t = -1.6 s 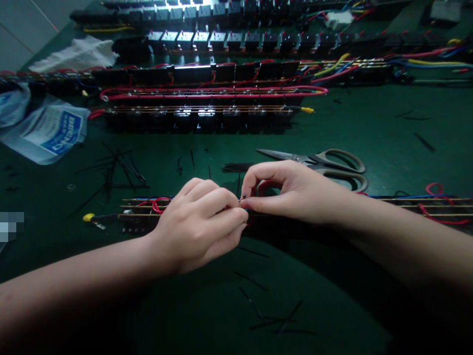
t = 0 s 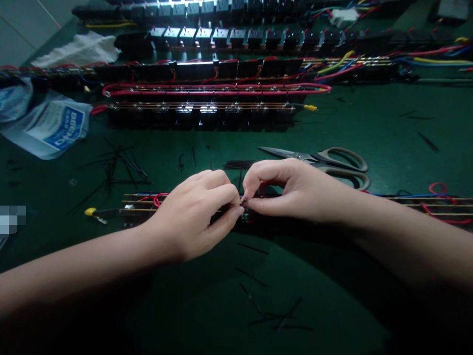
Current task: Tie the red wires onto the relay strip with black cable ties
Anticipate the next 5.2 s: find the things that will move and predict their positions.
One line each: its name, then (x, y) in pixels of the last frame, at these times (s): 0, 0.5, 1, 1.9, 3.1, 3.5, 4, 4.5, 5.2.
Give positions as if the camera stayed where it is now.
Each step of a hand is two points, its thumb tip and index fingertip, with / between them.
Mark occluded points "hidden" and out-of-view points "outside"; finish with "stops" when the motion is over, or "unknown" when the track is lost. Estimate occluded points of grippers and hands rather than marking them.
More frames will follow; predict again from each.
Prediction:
black cable tie: (241, 198) (241, 198) (240, 199) (242, 199) (241, 199) (241, 199) (241, 197) (241, 197) (243, 210)
left hand: (236, 205)/(231, 213) (237, 204)/(231, 212) (236, 207)/(231, 214) (237, 205)/(230, 211) (236, 203)/(232, 209) (236, 204)/(234, 206) (233, 203)/(234, 208) (233, 207)/(238, 207) (236, 219)/(237, 221)
right hand: (247, 204)/(249, 204) (246, 204)/(247, 206) (247, 205)/(249, 207) (246, 204)/(245, 206) (249, 204)/(247, 207) (246, 204)/(245, 208) (249, 200)/(251, 207) (250, 202)/(253, 208) (248, 216)/(239, 212)

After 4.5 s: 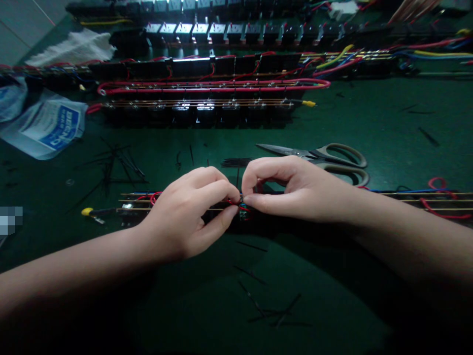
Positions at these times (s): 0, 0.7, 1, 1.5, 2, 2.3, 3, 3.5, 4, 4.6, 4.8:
relay strip with looped red wires: (285, 214) (278, 206) (276, 206) (275, 207) (275, 208) (275, 209) (274, 209) (274, 213) (287, 212) stops
black cable tie: (239, 194) (240, 208) (241, 213) (243, 216) (242, 220) (241, 221) (241, 221) (244, 219) stops
left hand: (231, 205)/(235, 204) (233, 216)/(235, 218) (236, 219)/(237, 220) (235, 230)/(240, 229) (235, 238)/(244, 237) (237, 252)/(245, 243) (238, 265)/(245, 253) (238, 249)/(243, 242) (237, 253)/(243, 244) (233, 241)/(241, 240) (229, 240)/(240, 240)
right hand: (247, 199)/(250, 205) (246, 214)/(237, 209) (245, 216)/(238, 209) (246, 216)/(244, 212) (246, 217)/(244, 213) (246, 217)/(244, 213) (250, 211)/(245, 212) (250, 212)/(241, 216) (247, 207)/(242, 215) (248, 216)/(243, 219) (245, 213)/(246, 220)

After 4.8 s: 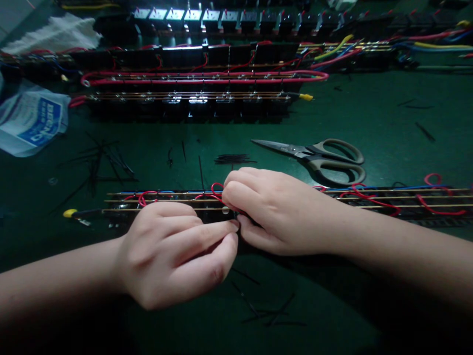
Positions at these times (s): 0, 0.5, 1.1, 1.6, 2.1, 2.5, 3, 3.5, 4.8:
left hand: (220, 241)/(232, 241) (225, 265)/(238, 249) (225, 245)/(234, 240) (225, 253)/(235, 247) unknown

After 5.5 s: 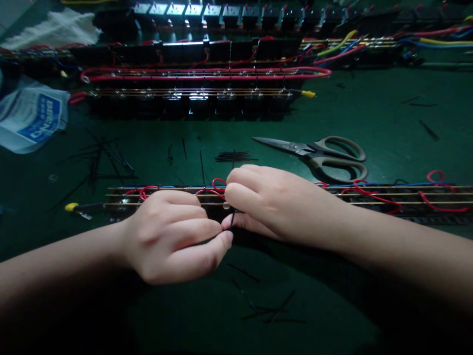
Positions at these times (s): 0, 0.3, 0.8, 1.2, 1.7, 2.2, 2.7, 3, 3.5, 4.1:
left hand: (224, 238)/(219, 243) (225, 234)/(220, 240) (221, 238)/(211, 243) (221, 232)/(212, 238) (222, 236)/(211, 243) (220, 239)/(212, 245) (218, 241)/(215, 244) stops
right hand: (225, 214)/(235, 210) (227, 214)/(232, 208) (233, 209)/(234, 212) stops

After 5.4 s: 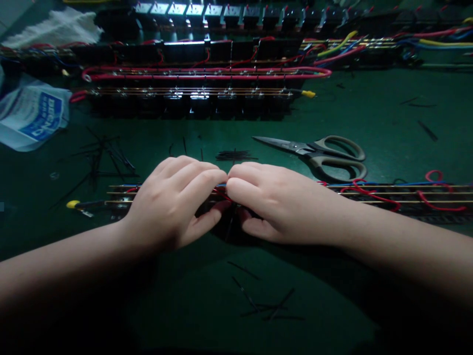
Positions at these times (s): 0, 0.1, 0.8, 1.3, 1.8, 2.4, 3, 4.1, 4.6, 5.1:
grey-handled scissors: (315, 152) (315, 152) (315, 152) (315, 152) (315, 152) (315, 152) (315, 152) (315, 152) (314, 149) (300, 142)
relay strip with looped red wires: (281, 204) (281, 204) (271, 197) (270, 193) (270, 193) (269, 193) (268, 193) (262, 196) stops
black cable tie: (231, 223) (231, 223) (231, 223) (231, 223) (217, 198) (215, 190) (215, 190) (215, 188) (214, 193) (212, 189)
left hand: (217, 201)/(222, 185) (219, 202)/(222, 183) (213, 194)/(216, 179) (210, 194)/(210, 180) (211, 196)/(215, 188) (210, 206)/(211, 208) (210, 225)/(215, 225) (214, 214)/(208, 222) (202, 174)/(207, 177) (188, 168)/(208, 167)
right hand: (240, 211)/(235, 209) (241, 209)/(237, 209) (240, 200)/(239, 186) (236, 198)/(235, 185) (236, 196)/(235, 185) (235, 195)/(236, 185) (236, 195)/(236, 185) (251, 185)/(254, 182) (334, 162)/(337, 161) (316, 153)/(323, 146)

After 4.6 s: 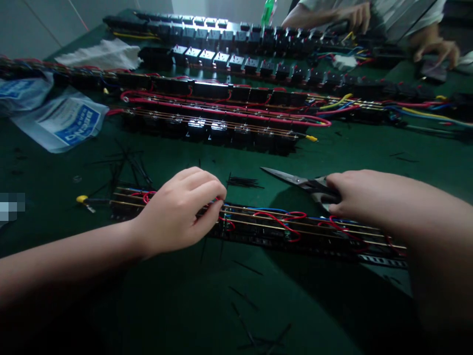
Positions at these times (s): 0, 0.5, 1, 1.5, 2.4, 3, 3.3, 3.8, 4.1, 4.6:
grey-handled scissors: (314, 186) (302, 179) (303, 198) (308, 220) (279, 224) (282, 229) (279, 227) (276, 224) (280, 221) (281, 220)
relay strip with looped red wires: (268, 227) (267, 227) (264, 227) (262, 229) (259, 229) stops
left hand: (216, 199)/(220, 202) (204, 191)/(221, 192) (201, 192)/(223, 176) (202, 191)/(223, 182) (202, 192)/(227, 192) (203, 191)/(226, 193) (200, 192)/(229, 195) (201, 192)/(229, 194) (203, 188)/(228, 192) (197, 186)/(228, 189)
right hand: (331, 201)/(334, 201) (315, 191)/(322, 186) (297, 218)/(315, 206) (301, 237)/(322, 233) (270, 242)/(298, 237) (274, 248)/(302, 243) (274, 249)/(301, 239) (274, 243)/(296, 233) (273, 239)/(295, 227) (274, 237)/(293, 229)

